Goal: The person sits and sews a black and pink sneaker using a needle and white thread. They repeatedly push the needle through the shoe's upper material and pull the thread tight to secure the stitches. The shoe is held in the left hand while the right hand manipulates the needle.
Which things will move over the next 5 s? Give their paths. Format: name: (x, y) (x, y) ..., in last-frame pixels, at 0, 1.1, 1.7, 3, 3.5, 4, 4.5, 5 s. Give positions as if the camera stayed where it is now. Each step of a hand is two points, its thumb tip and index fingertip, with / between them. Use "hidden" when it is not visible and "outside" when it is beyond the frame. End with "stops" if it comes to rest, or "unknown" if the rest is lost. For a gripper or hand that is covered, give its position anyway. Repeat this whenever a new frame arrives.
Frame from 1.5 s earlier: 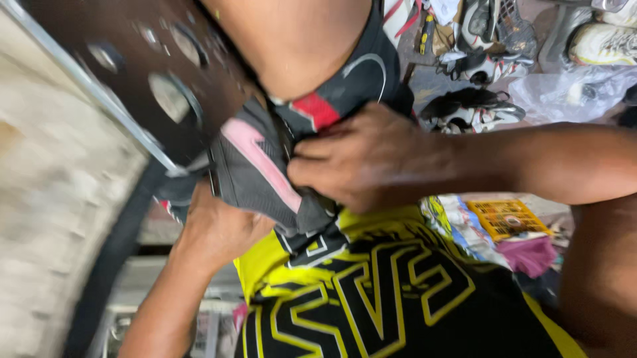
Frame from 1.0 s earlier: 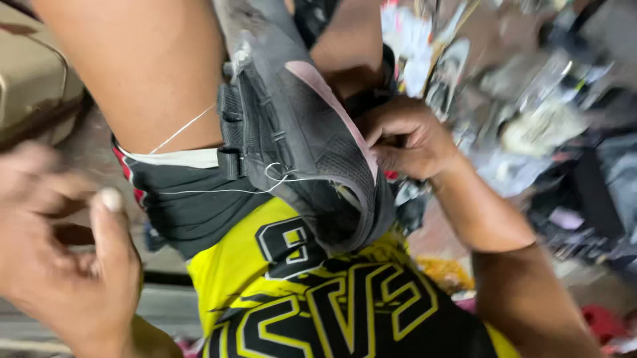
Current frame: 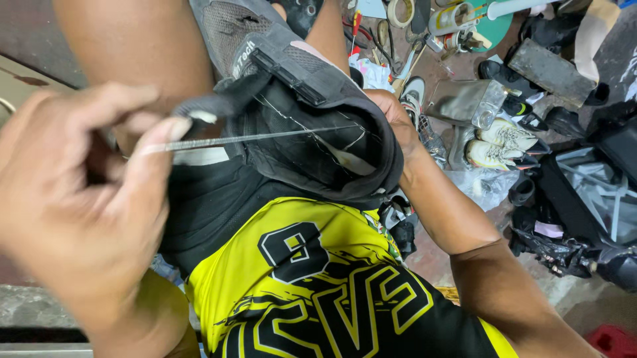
black and pink sneaker: (302, 101) (275, 100) (265, 110) (282, 85) (275, 100) (281, 86) (284, 84) (244, 125)
wooden-handled sewing needle (awl): hidden hidden hidden (330, 143) (323, 150) (333, 154) (342, 157) (366, 129)
white thread: (244, 138) (188, 101) (190, 92) (335, 123) (300, 134) (313, 138) (322, 111) (286, 136)
left hand: (157, 153)/(145, 135) (270, 149)/(275, 159) (266, 155)/(270, 166) (321, 134)/(322, 121) (272, 142)/(272, 111) (337, 172)/(310, 81) (342, 167)/(310, 79) (233, 174)/(218, 180)
right hand: (373, 129)/(336, 108) (334, 136)/(327, 137) (328, 146)/(316, 133) (337, 156)/(363, 143) (316, 164)/(312, 148) (320, 141)/(321, 132) (348, 153)/(335, 118) (340, 165)/(333, 101)

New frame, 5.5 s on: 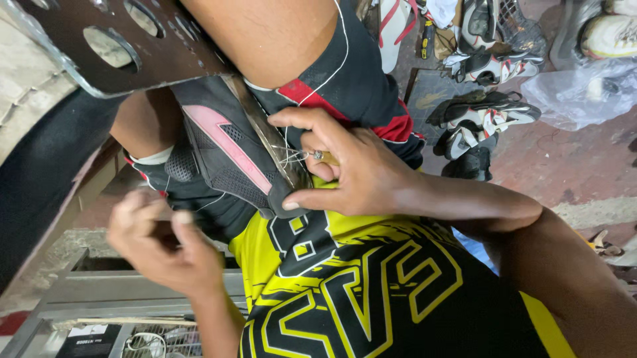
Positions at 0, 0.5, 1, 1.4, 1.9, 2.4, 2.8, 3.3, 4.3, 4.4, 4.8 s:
black and pink sneaker: (234, 147) (244, 151) (246, 155) (260, 179) (252, 163) (249, 163) (249, 163) (250, 163) (259, 168) (257, 169) (292, 162)
wooden-handled sewing needle (awl): (322, 156) hidden hidden hidden hidden hidden hidden hidden hidden hidden (363, 153)
white thread: (289, 154) (315, 139) (289, 89) (280, 102) (311, 144) (314, 143) (292, 164) (290, 167) hidden hidden hidden
left hand: (198, 215)/(188, 221) (234, 188)/(232, 216) (266, 187)/(266, 191) (276, 197)/(271, 195) (289, 204)/(268, 191) (297, 197)/(271, 190) (291, 198)/(262, 175) (286, 205)/(263, 172) (269, 203)/(259, 187) (269, 207)/(261, 189) (158, 240)/(153, 236)
right hand: (292, 207)/(279, 113) (308, 200)/(294, 153) (319, 130)/(323, 151) (285, 139)/(307, 149) (347, 116)/(340, 139) (352, 123)/(327, 113) (329, 170)/(302, 159) (331, 173)/(297, 163) (310, 170)/(287, 162) (303, 170)/(290, 163) (334, 178)/(330, 177)

